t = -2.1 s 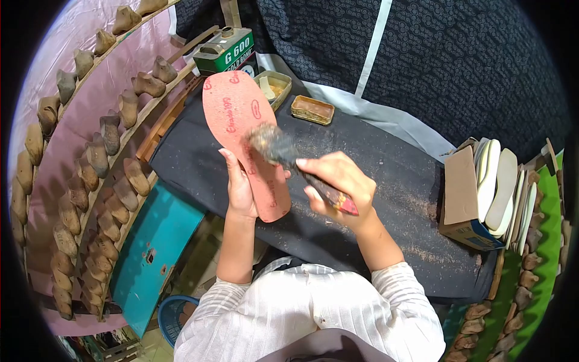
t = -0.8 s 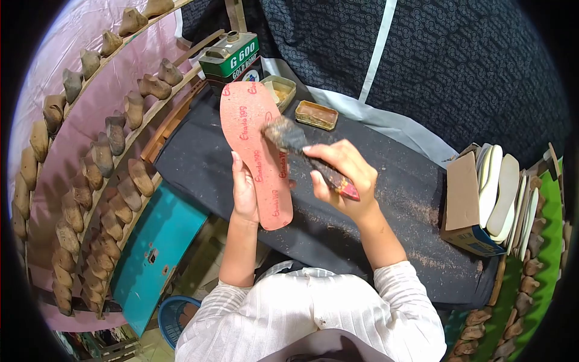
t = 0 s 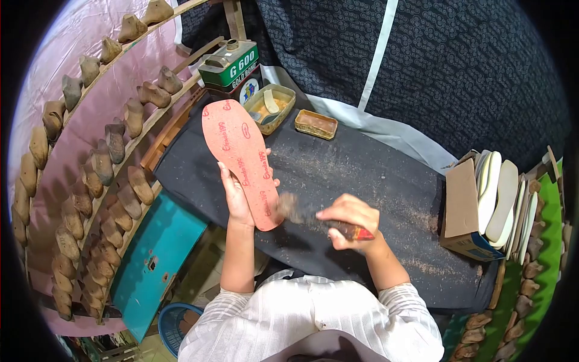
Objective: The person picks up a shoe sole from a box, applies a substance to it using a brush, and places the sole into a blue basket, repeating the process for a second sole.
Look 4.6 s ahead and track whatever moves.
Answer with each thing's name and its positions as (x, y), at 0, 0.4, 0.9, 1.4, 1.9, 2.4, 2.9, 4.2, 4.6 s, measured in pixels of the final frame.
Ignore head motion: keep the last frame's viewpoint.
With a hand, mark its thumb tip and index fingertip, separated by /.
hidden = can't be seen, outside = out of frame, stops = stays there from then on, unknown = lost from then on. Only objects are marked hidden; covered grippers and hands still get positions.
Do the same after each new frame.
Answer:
pink printed shoe sole: (244, 163) (269, 171) (247, 165) (267, 175) (278, 178) (251, 169) (244, 170) (269, 182) (273, 227)
worn brush with red-tipped handle: (321, 222) (293, 149) (307, 233) (312, 162) (318, 153) (290, 229) (335, 155) (324, 126) (324, 126)
left hand: (218, 163)/(253, 143) (239, 167)/(272, 153) (218, 164)/(255, 147) (236, 174)/(274, 161) (247, 176)/(287, 164) (225, 168)/(261, 155) (218, 168)/(252, 153) (240, 182)/(274, 172) (245, 230)/(262, 216)
right hand: (325, 226)/(321, 213) (295, 170)/(296, 146) (315, 239)/(309, 226) (314, 180)/(314, 162) (320, 175)/(323, 153) (298, 243)/(291, 229) (339, 164)/(337, 152) (321, 172)/(324, 155) (290, 239)/(289, 219)

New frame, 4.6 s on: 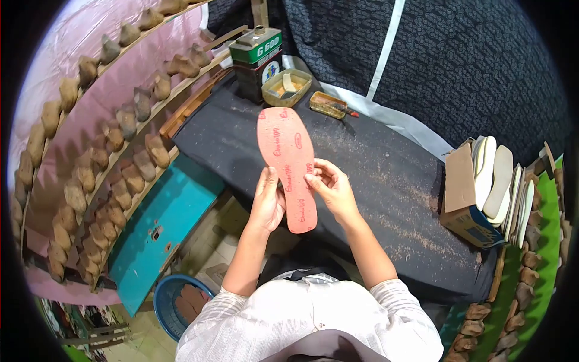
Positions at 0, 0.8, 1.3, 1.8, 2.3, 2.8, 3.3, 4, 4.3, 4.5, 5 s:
pink printed shoe sole: (291, 168) (231, 335) outside outside (152, 353) (168, 320) (192, 307) stops
left hand: (267, 167)/(282, 159) (232, 338)/(209, 315) outside outside (151, 349)/(141, 337) (174, 332)/(162, 323) (190, 315)/(187, 308) (172, 334)/(171, 333) (167, 351)/(164, 351) (175, 359)/(173, 359) (263, 357)/(260, 356)
right hand: (306, 178)/(306, 164) (249, 334)/(244, 323) outside/(252, 358) outside/(186, 359) (145, 341)/(141, 328) (172, 304)/(172, 300) (198, 293)/(201, 291) (180, 323)/(180, 321) (178, 349)/(178, 348) outside outside

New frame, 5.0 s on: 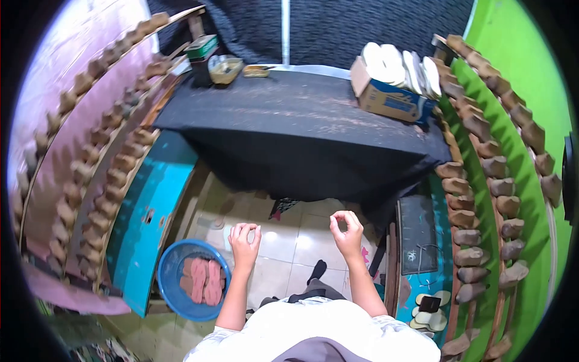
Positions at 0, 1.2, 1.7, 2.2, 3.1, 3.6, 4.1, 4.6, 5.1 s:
worn brush with red-tipped handle: (262, 68) (262, 68) (262, 68) (262, 68) (262, 68) (264, 71) (263, 66) (270, 61) (266, 53)
pink printed shoe sole with gray back: hidden (397, 56) (394, 54) (381, 64) (267, 79) (221, 87) (215, 90) (220, 86) (224, 83)
left hand: (259, 230)/(256, 229) (398, 81)/(395, 71) (393, 76)/(389, 68) (373, 84)/(370, 81) (266, 83)/(265, 82) (208, 89)/(224, 84) (203, 93)/(220, 89) (206, 90)/(225, 85) (211, 85)/(230, 83)
right hand: (333, 218)/(335, 217) (408, 107)/(410, 106) (407, 105)/(409, 103) (395, 99)/(391, 98) (282, 90)/(279, 90) (266, 71)/(273, 69) (264, 62)/(266, 60) (270, 59)/(271, 58) (268, 50)/(268, 48)

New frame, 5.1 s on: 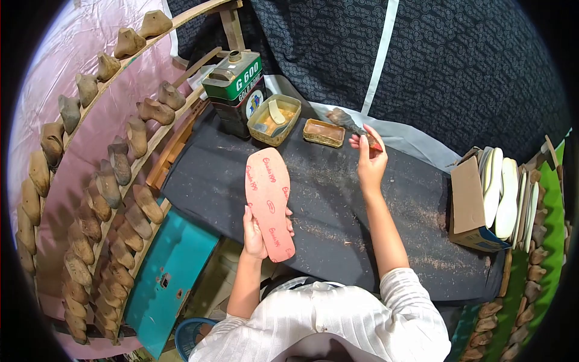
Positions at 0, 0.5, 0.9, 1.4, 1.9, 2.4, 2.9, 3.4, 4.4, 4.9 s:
worn brush with red-tipped handle: (354, 129) (336, 160) (341, 176) (349, 181) (363, 186) (364, 208) (348, 201) (328, 204) (335, 219) (330, 206)
pink printed shoe sole with gray back: (271, 205) (292, 204) (299, 201) (301, 203) (301, 207) (303, 206) (309, 206) (306, 207) (302, 200) (299, 201)
left hand: (243, 205)/(281, 200) (264, 202)/(302, 201) (270, 201)/(309, 201) (270, 204)/(311, 204) (270, 206)/(312, 205) (275, 206)/(314, 204) (280, 201)/(320, 200) (276, 207)/(312, 201) (275, 201)/(308, 197) (271, 202)/(306, 199)
right hand: (363, 136)/(362, 128) (352, 171)/(349, 158) (362, 188)/(360, 171) (366, 197)/(365, 179) (379, 199)/(376, 186) (375, 213)/(374, 202) (357, 219)/(358, 205) (340, 221)/(339, 211) (345, 227)/(344, 216) (337, 223)/(337, 210)

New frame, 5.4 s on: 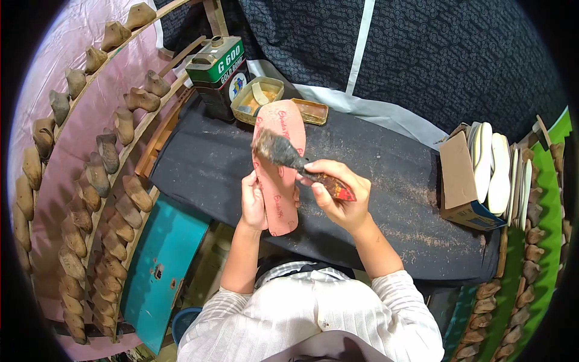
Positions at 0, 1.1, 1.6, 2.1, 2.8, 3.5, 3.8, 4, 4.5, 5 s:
worn brush with red-tipped handle: (303, 166) (303, 175) (296, 146) (292, 170) (296, 164) (282, 151) (275, 196) (288, 154) (284, 158) (273, 177)
pink printed shoe sole with gray back: (279, 168) (268, 169) (271, 169) (264, 165) (260, 164) (253, 167) (242, 165) (246, 168) stops
left hand: (248, 169)/(285, 165) (244, 171)/(280, 163) (245, 167)/(283, 161) (238, 164)/(274, 155) (233, 165)/(271, 156) (225, 169)/(265, 159) (214, 170)/(250, 158) (217, 173)/(257, 164) (215, 173)/(253, 164) (214, 174)/(248, 160)
right hand: (313, 185)/(312, 170) (303, 189)/(310, 169) (291, 182)/(303, 145) (294, 188)/(295, 169) (290, 183)/(295, 165) (281, 176)/(282, 158) (281, 210)/(275, 196) (279, 183)/(288, 161) (276, 186)/(285, 163) (269, 198)/(270, 181)

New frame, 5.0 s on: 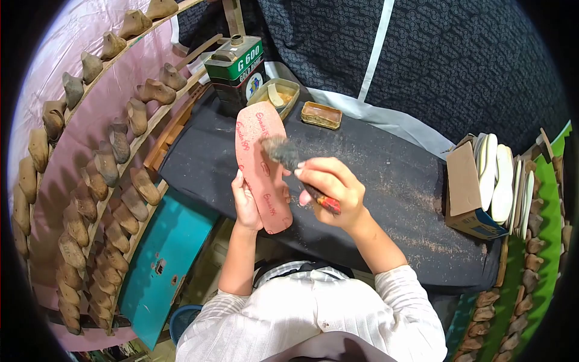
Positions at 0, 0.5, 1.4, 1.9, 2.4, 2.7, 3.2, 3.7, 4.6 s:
worn brush with red-tipped handle: (300, 172) (294, 192) (293, 226) (312, 232) (302, 211) (313, 217) (308, 178) (321, 216) (320, 222)
pink printed shoe sole with gray back: (263, 167) (264, 165) (253, 159) (250, 149) (249, 153) (243, 152) (258, 155) (248, 150) (258, 149)
left hand: (234, 169)/(269, 157) (237, 167)/(274, 157) (229, 158)/(265, 144) (223, 154)/(256, 132) (223, 155)/(260, 134) (218, 158)/(249, 134) (231, 159)/(265, 140) (220, 156)/(254, 137) (230, 153)/(267, 137)
right hand: (294, 193)/(298, 175) (293, 212)/(294, 194) (293, 244)/(293, 228) (313, 250)/(316, 235) (306, 233)/(305, 219) (313, 236)/(314, 222) (308, 197)/(311, 182) (321, 231)/(324, 217) (322, 240)/(324, 228)

